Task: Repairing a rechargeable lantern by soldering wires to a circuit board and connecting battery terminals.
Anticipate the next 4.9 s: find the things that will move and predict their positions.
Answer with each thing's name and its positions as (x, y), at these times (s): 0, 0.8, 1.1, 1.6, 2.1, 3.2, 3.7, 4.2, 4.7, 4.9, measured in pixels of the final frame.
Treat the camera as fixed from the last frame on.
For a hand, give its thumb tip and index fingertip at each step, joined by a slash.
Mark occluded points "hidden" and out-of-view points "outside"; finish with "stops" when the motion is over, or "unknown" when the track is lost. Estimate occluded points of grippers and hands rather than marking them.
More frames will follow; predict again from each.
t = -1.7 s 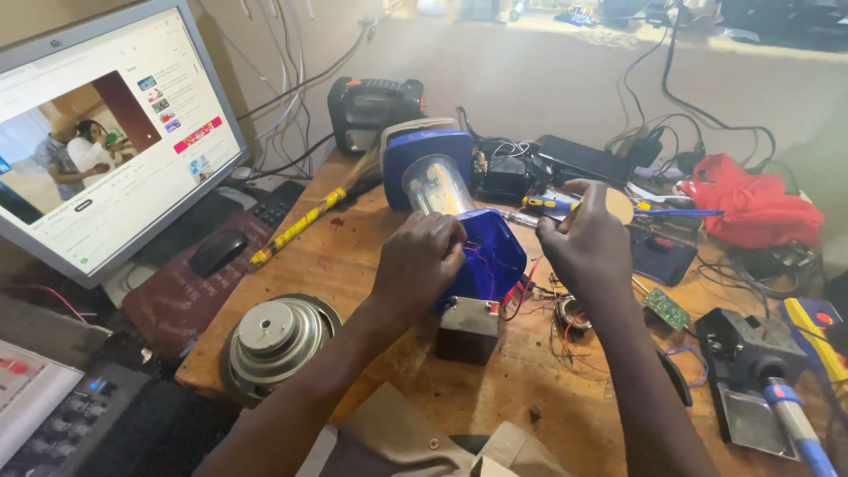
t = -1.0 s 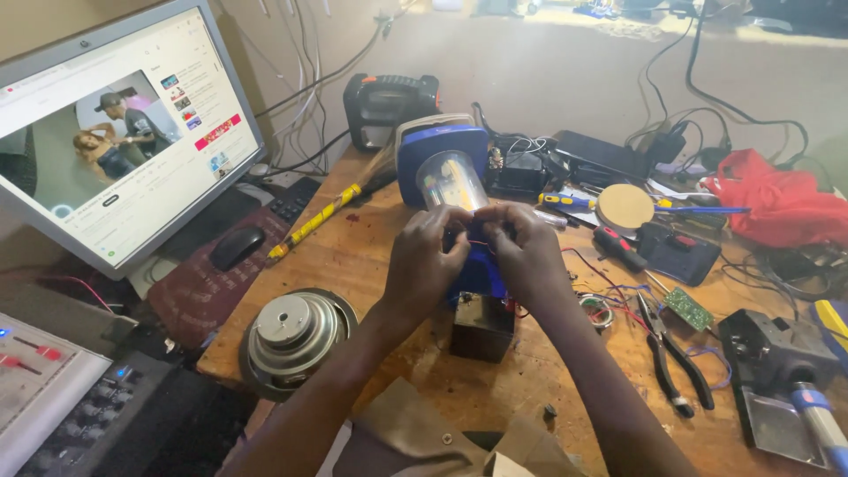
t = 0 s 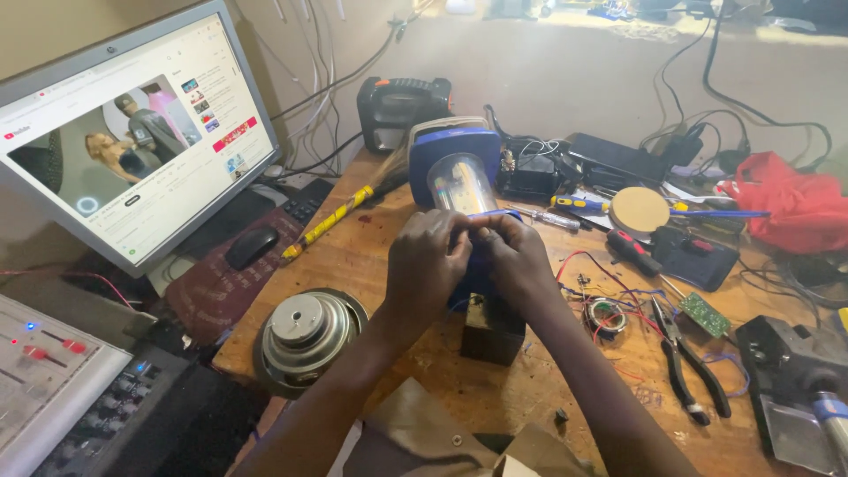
thin lantern lead wires: (470, 228) (449, 236) (447, 229) hidden hidden (445, 229) hidden hidden hidden hidden
left hand: (463, 233)/(469, 225) (449, 238)/(450, 238) (448, 232)/(444, 240) (438, 231)/(450, 217) (450, 223)/(441, 222) (443, 224)/(443, 236) (445, 226)/(434, 231) (445, 229)/(429, 228) (437, 234)/(439, 222) (441, 229)/(436, 225)
right hand: (482, 228)/(467, 223) (461, 237)/(453, 229) stops

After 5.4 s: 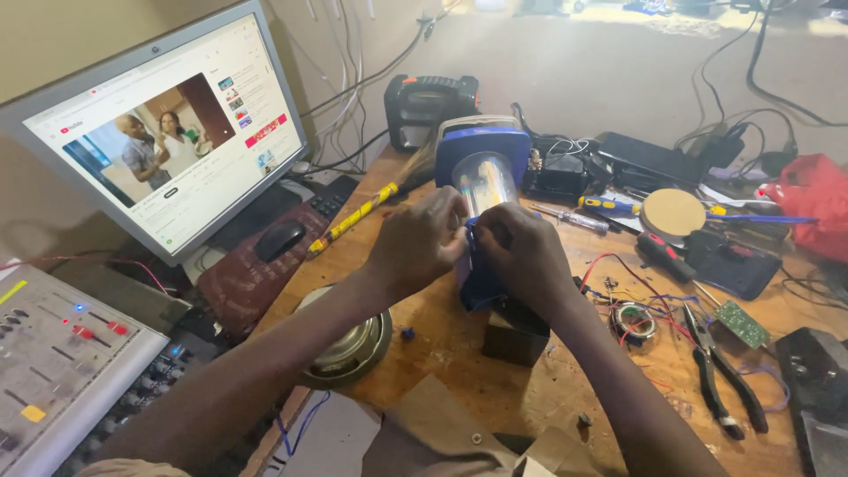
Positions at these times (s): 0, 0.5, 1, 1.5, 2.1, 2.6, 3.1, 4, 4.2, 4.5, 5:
thin lantern lead wires: hidden hidden hidden (474, 225) (476, 227) (482, 226) (486, 223) (486, 221) (486, 231) (483, 231) (494, 232)
left hand: (465, 231)/(460, 220) (474, 222)/(463, 234) (471, 222)/(467, 217) (473, 227)/(465, 231) (473, 229)/(467, 223) (474, 228)/(481, 222) (479, 232)/(483, 227) (485, 226)/(481, 220) (488, 235)/(484, 222) (499, 227)/(487, 226) (483, 227)/(483, 224)
right hand: (483, 228)/(478, 219) (485, 228)/(480, 221) (485, 228)/(479, 219) (484, 225)/(479, 220) (490, 225)/(483, 221) (492, 222)/(484, 229) (495, 223)/(491, 232) (493, 218)/(490, 214) (489, 219)/(486, 211) (491, 213)/(486, 197) (503, 181)/(490, 174)

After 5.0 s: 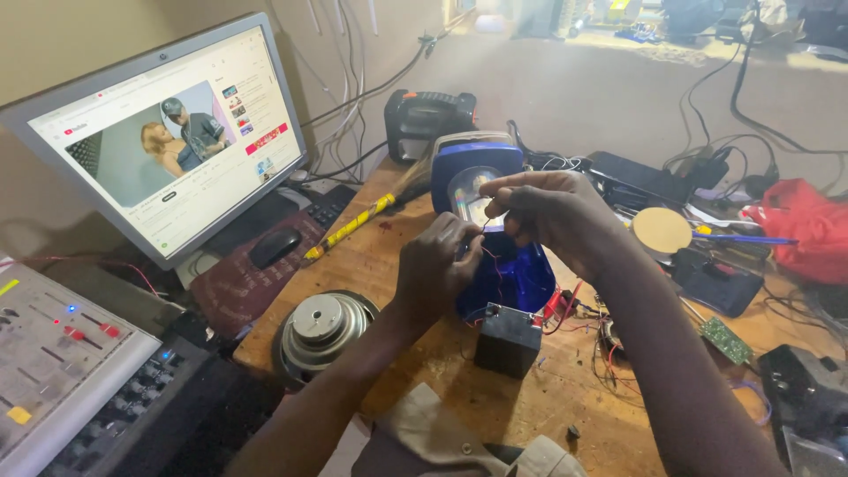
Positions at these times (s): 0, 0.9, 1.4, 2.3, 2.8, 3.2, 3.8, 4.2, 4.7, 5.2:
roll of black electrical tape: (624, 335) (624, 335) (624, 335) (689, 359) (693, 341) (694, 347) (684, 386) (676, 381) (685, 389) (670, 396)
thin lantern lead wires: (490, 245) (497, 257) (501, 259) (491, 269) stops
left hand: (479, 239)/(480, 236) (491, 247)/(487, 246) (492, 253)/(493, 247) (636, 340)/(637, 336) (663, 328)/(651, 335) (663, 340)/(652, 343) (627, 354)/(613, 361) (647, 355)/(614, 353) (656, 367)/(625, 374) (649, 375)/(623, 376)
right hand: (500, 196)/(488, 189) (574, 225)/(566, 221) (709, 360)/(696, 345) (665, 365)/(680, 377) (651, 342)/(669, 361) (660, 353)/(684, 384) (669, 389)/(679, 387) (653, 378)/(646, 351) (667, 396)/(671, 368) (653, 399)/(650, 374)

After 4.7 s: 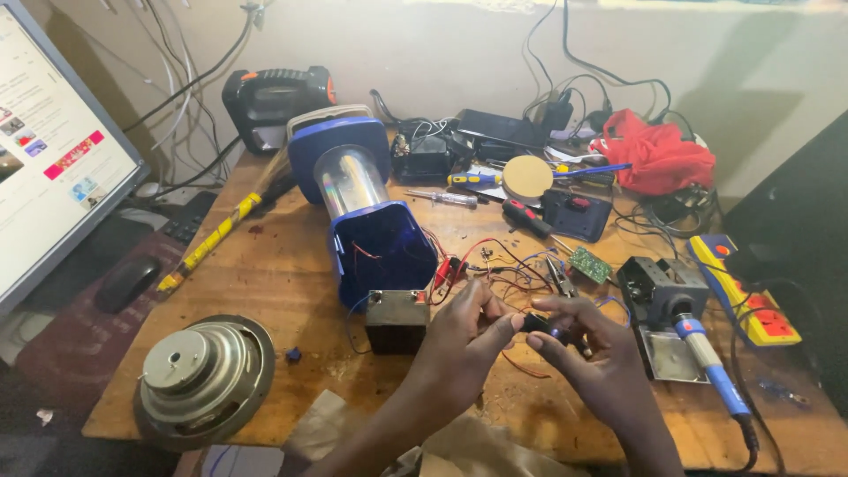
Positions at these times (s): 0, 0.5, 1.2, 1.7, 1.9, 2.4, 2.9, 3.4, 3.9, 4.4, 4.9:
roll of black electrical tape: (546, 327) (536, 336) (533, 321) (545, 318) (543, 322) (538, 322) (540, 320) (542, 319) (538, 307) (537, 313) (537, 314)
blue and grey soldering iron: (704, 352) (704, 352) (704, 352) (759, 357) (767, 366) (765, 380) (765, 377) (777, 383) (705, 379) (610, 376) (605, 377)
left hand: (517, 315)/(492, 329) (515, 323)/(492, 331) (513, 306)/(494, 308) (522, 303)/(504, 309) (520, 305)/(505, 311) (521, 302)/(505, 315) (526, 301)/(511, 316) (527, 303)/(514, 317) (516, 289)/(501, 308) (512, 292)/(501, 312) (513, 295)/(501, 314)
right hand: (536, 336)/(537, 309) (525, 342)/(522, 319) (646, 341)/(648, 326) (771, 366)/(771, 350) (787, 373)/(789, 361) (786, 388)/(790, 385) (785, 390)/(795, 391) (797, 401)/(809, 394) (724, 391)/(738, 388) (616, 387)/(627, 385) (613, 388)/(623, 386)

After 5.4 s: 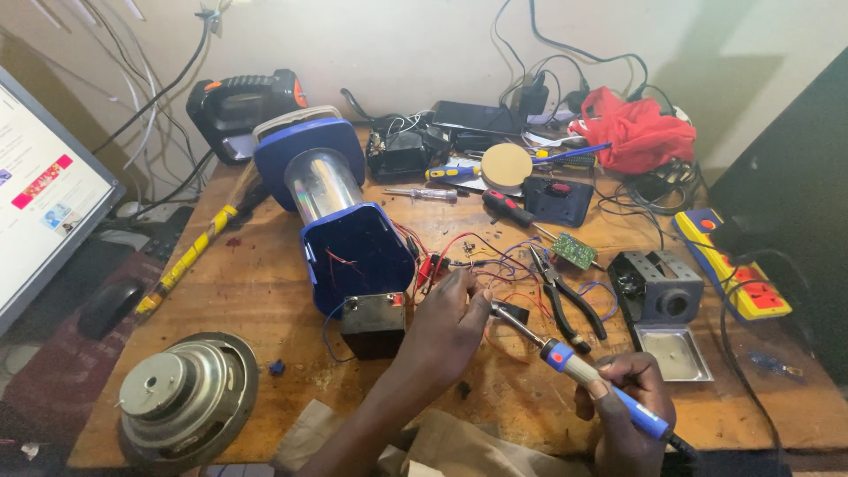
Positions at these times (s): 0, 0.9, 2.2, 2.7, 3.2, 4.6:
roll of black electrical tape: (511, 314) (513, 309) (507, 355) (526, 368) (528, 357) (504, 333)
blue and grey soldering iron: (583, 374) (778, 402) (697, 353) stops
short strip of black tape: hidden hidden (502, 324) (508, 331) (500, 331) (469, 302)
left hand: (486, 290)/(475, 313) (488, 288)/(484, 305) (489, 297)/(489, 308) (495, 308)/(483, 325) (509, 340)/(489, 339) (457, 309)/(433, 285)
right hand: (595, 380)/(607, 379) (807, 406)/(801, 406) (515, 342)/(507, 318) (520, 349)/(519, 348) (521, 349)/(526, 331) (485, 338)/(492, 323)

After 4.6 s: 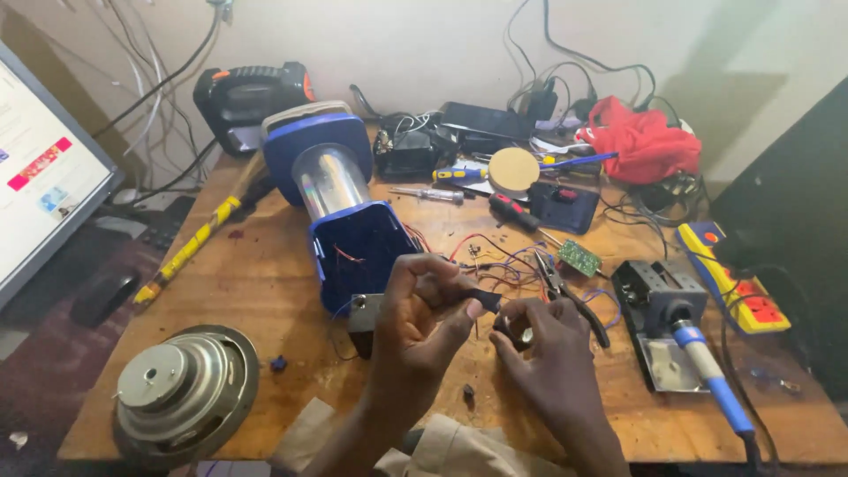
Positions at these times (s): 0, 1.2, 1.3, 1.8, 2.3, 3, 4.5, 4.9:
roll of black electrical tape: (518, 333) (499, 333) (499, 333) (512, 333) (522, 333) (530, 317) (524, 321) (522, 323)
short strip of black tape: (485, 299) (391, 316) (391, 316) (419, 321) (417, 319) (417, 319) (417, 319) hidden
tangle of red and blue wires: (504, 269) (480, 269) (479, 267) (494, 267) (503, 267) (503, 267) (503, 267) (523, 293)
left hand: (478, 306)/(455, 281) (376, 331)/(387, 310) (385, 331)/(392, 314) (394, 332)/(396, 319) (493, 340)/(506, 322) (516, 322)/(510, 316) (511, 316)/(510, 315) (496, 292)/(494, 287)
right hand: (496, 337)/(504, 323) (405, 312)/(421, 325) (402, 309)/(417, 321) (479, 333)/(493, 339) (555, 370)/(559, 341) (536, 344)/(535, 333) (519, 343)/(524, 340) (556, 327)/(551, 321)

